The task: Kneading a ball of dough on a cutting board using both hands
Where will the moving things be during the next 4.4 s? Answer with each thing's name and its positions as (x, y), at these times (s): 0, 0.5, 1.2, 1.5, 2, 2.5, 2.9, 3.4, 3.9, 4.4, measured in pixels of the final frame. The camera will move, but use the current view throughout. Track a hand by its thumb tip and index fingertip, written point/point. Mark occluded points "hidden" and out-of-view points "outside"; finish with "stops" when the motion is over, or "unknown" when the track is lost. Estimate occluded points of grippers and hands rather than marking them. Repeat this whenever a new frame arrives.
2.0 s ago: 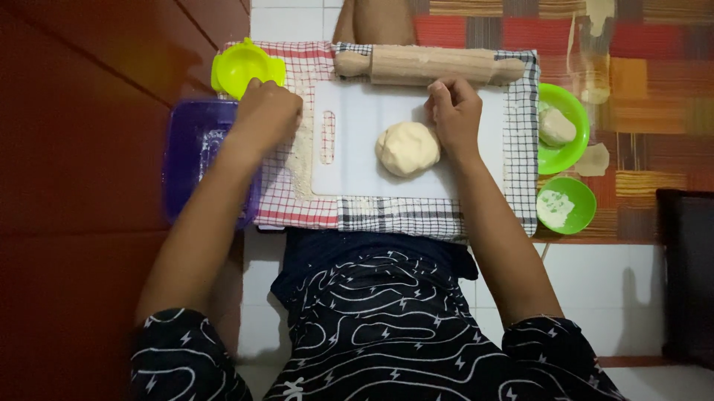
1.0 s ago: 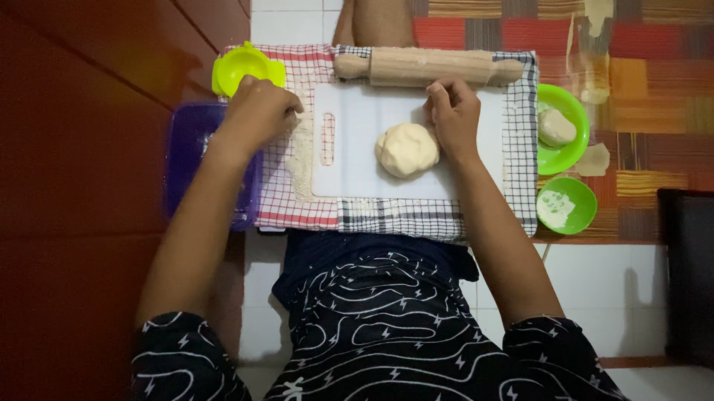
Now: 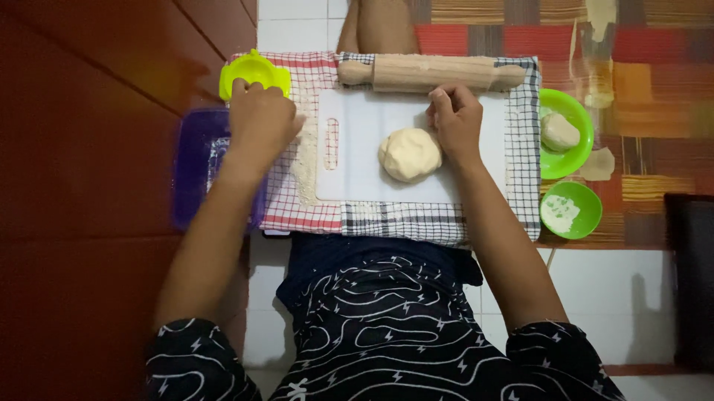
left hand: (300, 118)/(285, 117) (311, 119)/(304, 128) (355, 132)/(339, 152) (382, 133)/(384, 126) (411, 116)/(410, 103) (422, 136)/(419, 121) (402, 133)/(397, 118) (343, 27)/(326, 35) (332, 33)/(332, 27) (330, 56)/(317, 50)
right hand: (436, 93)/(430, 97) (443, 89)/(440, 95) (452, 82)/(454, 90) (439, 89)/(441, 91) (429, 94)/(434, 92) (428, 94)/(426, 101) stops

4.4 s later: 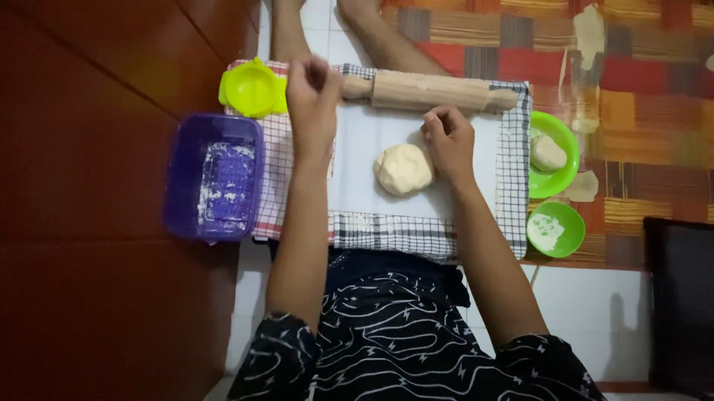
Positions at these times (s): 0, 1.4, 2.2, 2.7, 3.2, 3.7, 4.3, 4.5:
large pale dough ball: (404, 169) (410, 170) (409, 159) (396, 141) (405, 135) (407, 156) (403, 165) (407, 163)
left hand: (336, 75)/(325, 68) (427, 194)/(414, 141) (426, 179)/(408, 130) (408, 155)/(386, 121) (416, 147)/(393, 105) (443, 157)/(437, 130) (436, 144)/(431, 124) (394, 123)/(404, 112)
right hand: (429, 116)/(427, 122) (437, 113)/(437, 117) (439, 113)/(440, 117) (439, 114)/(439, 117) (444, 112)/(445, 116) (449, 111)/(448, 115) (475, 108)/(474, 113) (463, 117)/(454, 115)

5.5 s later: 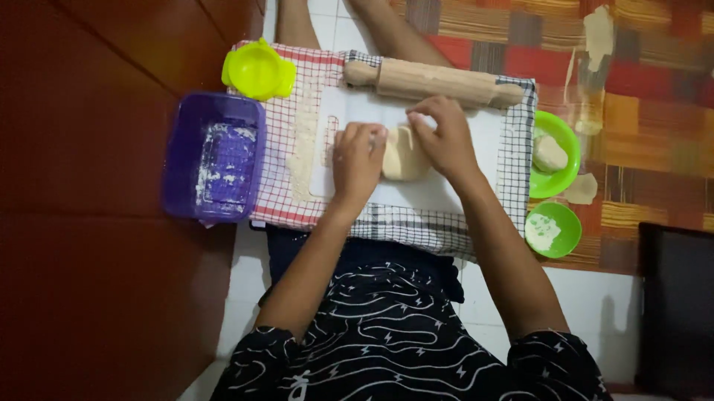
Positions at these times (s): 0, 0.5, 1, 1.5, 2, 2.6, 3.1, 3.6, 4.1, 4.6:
left hand: (384, 132)/(382, 133) (394, 131)/(384, 136) (391, 131)/(386, 134) (384, 141)/(371, 143) (384, 143)/(377, 146) (384, 156)/(376, 160) (386, 171)/(377, 173) (388, 174)/(379, 170) (383, 163)/(368, 159) (375, 152)/(360, 148)
right hand: (410, 116)/(408, 113) (394, 124)/(394, 128) (401, 118)/(399, 131) stops

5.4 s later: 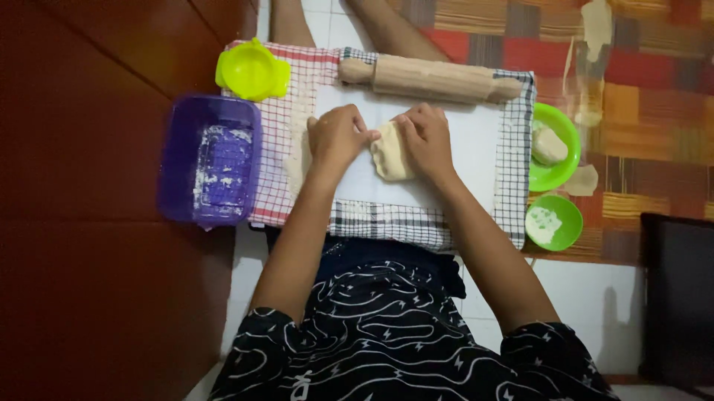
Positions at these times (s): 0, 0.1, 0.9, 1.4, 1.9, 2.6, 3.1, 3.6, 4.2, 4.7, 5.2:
large pale dough ball: (394, 151) (394, 152) (406, 146) (406, 146) (408, 143) (410, 139) (374, 119) (397, 120) (417, 140) (411, 149) (419, 151)
left hand: (376, 135)/(363, 132) (376, 131)/(361, 129) (427, 155)/(414, 113) (428, 171)/(428, 118) (421, 180)/(434, 127) (423, 161)/(429, 121) (368, 96)/(369, 84) (401, 125)/(390, 94) (445, 134)/(423, 120) (412, 131)/(412, 138) (393, 114)/(411, 128)
right hand: (399, 117)/(394, 123) (399, 114)/(394, 121) (458, 94)/(443, 100) (465, 91)/(453, 97) (460, 91)/(446, 97) (460, 94)/(446, 100) (463, 92)/(449, 99) (448, 104)/(429, 74) (442, 120)/(427, 126) (436, 120)/(417, 132) (453, 115)/(447, 90)

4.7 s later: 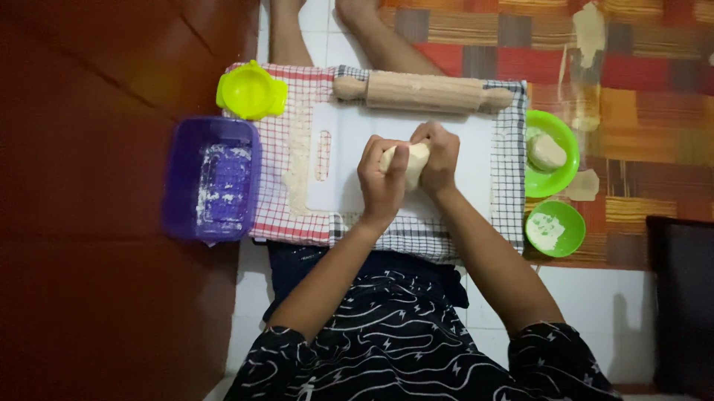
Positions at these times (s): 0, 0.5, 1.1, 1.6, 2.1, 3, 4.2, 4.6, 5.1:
large pale dough ball: (407, 162) (414, 163) (421, 164) (429, 154) (403, 169) (389, 193) (393, 166) (397, 170) (407, 162)
left hand: (405, 144)/(407, 150) (387, 129)/(406, 141) (364, 118)/(378, 122) (440, 176)/(405, 147) (408, 168)/(387, 147) (341, 131)/(344, 108) (370, 155)/(366, 152) (307, 147)/(309, 147) (369, 161)/(368, 167)
right hand: (431, 132)/(414, 144) (446, 128)/(439, 104) (456, 128)/(417, 136) (487, 106)/(452, 130) (461, 134)/(422, 147) (406, 177)/(372, 166) (368, 134)/(368, 128) (368, 133)/(370, 123) (570, 121)/(566, 124)

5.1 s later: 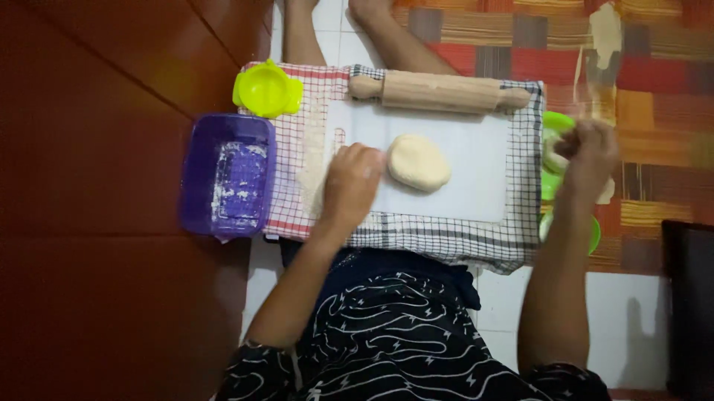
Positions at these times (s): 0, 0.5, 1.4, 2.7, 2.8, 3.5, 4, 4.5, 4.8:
left hand: (380, 161)/(379, 167) (440, 194)/(433, 145) (445, 184)/(431, 147) (394, 148)/(407, 135) (409, 153)/(410, 135) (435, 180)/(428, 151) (397, 153)/(414, 136) (384, 148)/(411, 134) (382, 148)/(409, 134)
right hand: (583, 123)/(578, 127) (554, 217)/(563, 207) (536, 235)/(538, 237) (476, 153)/(477, 150) (544, 162)/(545, 164) (551, 239)/(560, 240) (498, 164)/(501, 154) (421, 174)/(418, 155) (396, 199)/(400, 166)

